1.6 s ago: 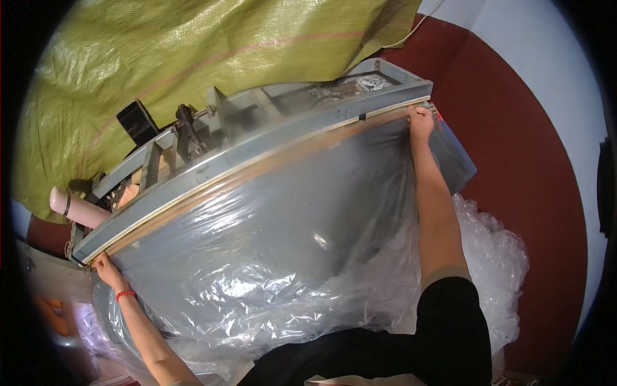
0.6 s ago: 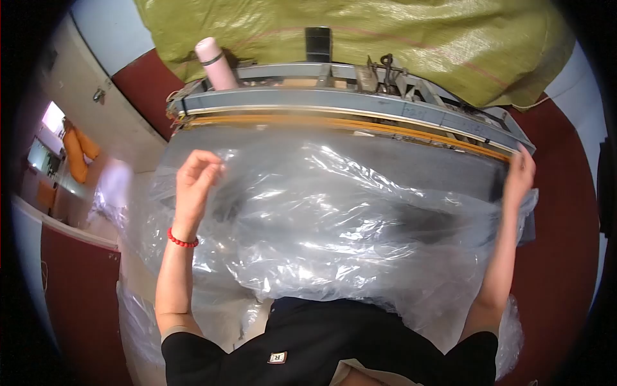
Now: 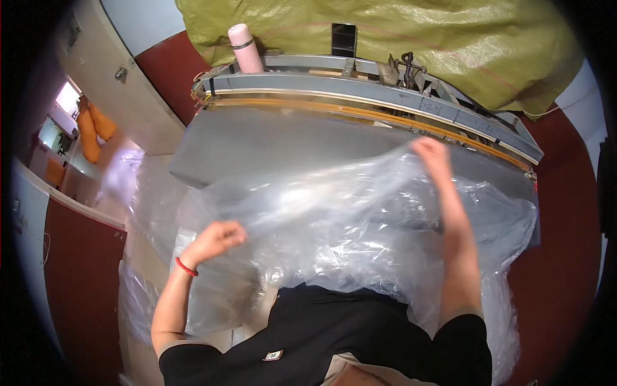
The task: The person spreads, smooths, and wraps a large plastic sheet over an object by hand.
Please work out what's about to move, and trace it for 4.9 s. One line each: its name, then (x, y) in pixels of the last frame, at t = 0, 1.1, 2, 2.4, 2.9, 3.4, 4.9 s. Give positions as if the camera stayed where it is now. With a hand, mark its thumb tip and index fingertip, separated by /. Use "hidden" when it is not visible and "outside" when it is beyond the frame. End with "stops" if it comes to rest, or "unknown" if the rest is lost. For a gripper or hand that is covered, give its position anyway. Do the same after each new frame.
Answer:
large clear plastic sheet: (342, 227) (409, 222) (416, 230) (423, 237) (365, 210) (355, 207) (398, 196)
left hand: (243, 239)/(243, 239) (199, 133)/(192, 129) (480, 264)/(489, 253) (372, 252)/(381, 248) (119, 143)/(121, 141) (186, 185)/(191, 168) (236, 106)/(237, 111)
right hand: (414, 146)/(413, 146) (539, 217)/(539, 221) (540, 218)/(539, 220) (540, 216)/(539, 220) (538, 212)/(538, 216) (538, 212)/(539, 216) (528, 175)/(526, 178)

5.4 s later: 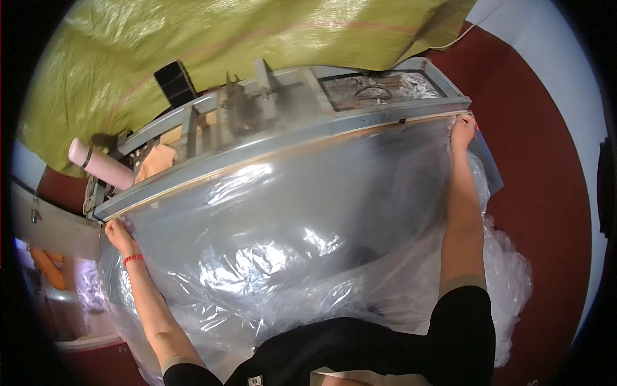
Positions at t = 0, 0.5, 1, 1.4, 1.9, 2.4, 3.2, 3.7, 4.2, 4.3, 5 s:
large clear plastic sheet: (294, 241) (284, 277) (223, 342) (259, 308) (286, 309) (272, 313) (279, 280) (254, 316) (241, 332) (236, 331) (250, 318)
left hand: (115, 217)/(116, 219) (122, 261)/(124, 259) (130, 335)/(127, 330) (215, 349)/(216, 343) (233, 350)/(223, 343) (198, 352)/(197, 350) (174, 349)/(166, 338) (172, 355)/(177, 359) (136, 365)/(139, 365) (137, 368)/(139, 368) (189, 359)/(190, 363)
right hand: (458, 115)/(460, 116) (498, 147)/(499, 145) (162, 282)/(148, 267) (339, 174)/(342, 173) (510, 179)/(507, 181) (506, 169)/(503, 168) (486, 154)/(484, 158) (487, 156)/(488, 157) (489, 156)/(486, 155) (487, 156)/(485, 154) (488, 162)/(486, 162)

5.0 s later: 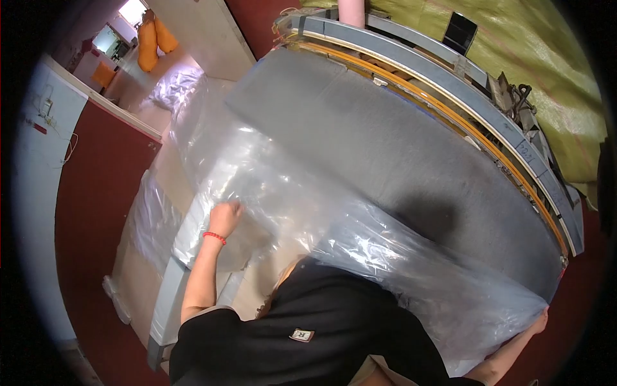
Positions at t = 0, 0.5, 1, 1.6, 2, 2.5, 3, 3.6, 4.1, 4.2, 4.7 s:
large clear plastic sheet: (342, 232) (352, 235) (364, 185) (413, 213) (427, 253) (470, 292) (466, 291) (468, 292) (451, 242) (441, 234) (415, 228)
left hand: (243, 209)/(237, 213) (245, 175)/(263, 169) (155, 18)/(154, 14) (300, 78)/(297, 65) (381, 83)/(389, 74) (530, 294)/(529, 292) (533, 289)/(532, 288) (536, 299)/(532, 303) (353, 182)/(390, 161) (385, 245)/(408, 201) (309, 178)/(312, 183)
right hand: (545, 305)/(543, 303) (545, 306)/(544, 305) (543, 311)/(540, 314) (547, 292)/(547, 295) (550, 288)/(548, 294) stops

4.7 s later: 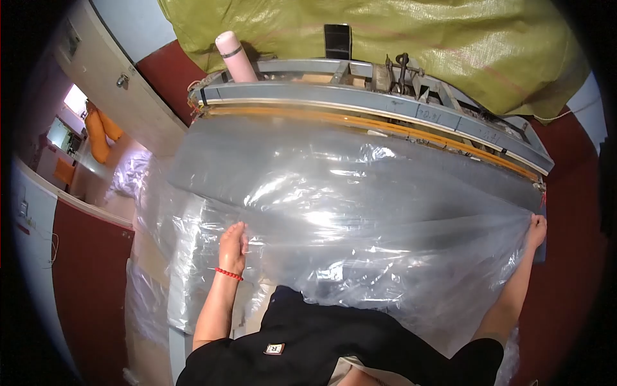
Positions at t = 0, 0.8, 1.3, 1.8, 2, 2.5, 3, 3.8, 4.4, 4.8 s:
large clear plastic sheet: (347, 232) (347, 229) (390, 221) (390, 207) (389, 205) (382, 225) (360, 266) (321, 236) (300, 206) (313, 202)
left hand: (240, 223)/(245, 226) (277, 152)/(275, 140) (247, 113)/(249, 114) (247, 106)/(247, 112) (235, 111)/(236, 112) (266, 127)/(268, 134) (322, 187)/(315, 182) (264, 225)/(265, 222) (149, 131)/(140, 126) (200, 147)/(192, 138)
right hand: (535, 215)/(536, 220) (549, 226)/(547, 227) (546, 196)/(546, 198) (527, 170)/(527, 176) (529, 173)/(531, 176) (552, 232)/(553, 233) (387, 185)/(383, 161) (395, 157)/(390, 159) (544, 219)/(541, 222) (540, 217)/(541, 222)

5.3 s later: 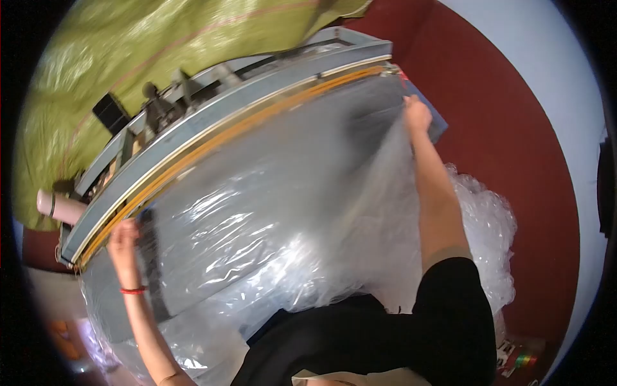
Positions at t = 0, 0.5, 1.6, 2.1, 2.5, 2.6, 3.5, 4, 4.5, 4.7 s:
large clear plastic sheet: (289, 246) (305, 215) (207, 299) (229, 276) (228, 267) (228, 267) (243, 248) (244, 248) (251, 223) (251, 223)
left hand: (129, 229)/(133, 227) (415, 231)/(414, 224) (77, 343)/(76, 345) (133, 292)/(121, 280) (139, 261)/(127, 248) (136, 254)/(126, 243) (93, 247)/(98, 249) (100, 245)/(105, 249) (100, 247)/(104, 248) (95, 244)/(100, 244)
right hand: (407, 98)/(411, 103) (408, 96)/(411, 102) (404, 96)/(409, 101) (404, 95)/(410, 100) (413, 93)/(413, 97) (423, 91)/(419, 96) (376, 75)/(377, 79) (366, 77)/(366, 85) (366, 73)/(363, 80) (360, 70)/(358, 76)

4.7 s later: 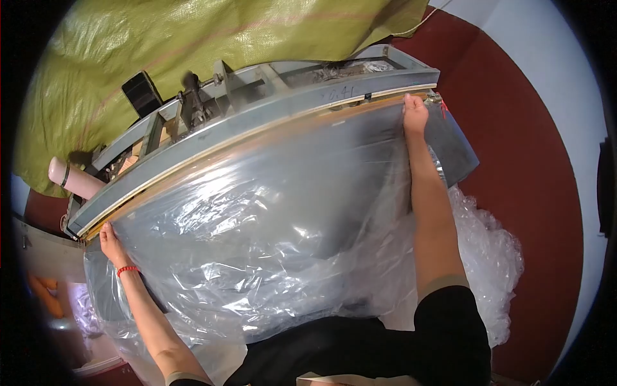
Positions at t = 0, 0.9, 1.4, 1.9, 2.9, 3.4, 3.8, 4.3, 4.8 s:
large clear plastic sheet: (275, 236) (251, 253) (217, 283) (285, 255) (281, 281) (259, 299) (262, 259) (246, 286) (258, 278)
left hand: (105, 223)/(110, 224) (107, 227)/(108, 229) (97, 296)/(100, 298) (224, 358)/(207, 337) (217, 344)/(212, 341) (137, 336)/(139, 330) (87, 301)/(73, 296) (139, 286)/(129, 277) (134, 243)/(132, 243)
right hand: (407, 96)/(403, 102) (403, 83)/(406, 82) (202, 226)/(208, 222) (418, 150)/(425, 154) (429, 150)/(435, 152) (429, 149)/(435, 151) (430, 149)/(436, 153) (431, 148)/(438, 152) (437, 148)/(440, 154)

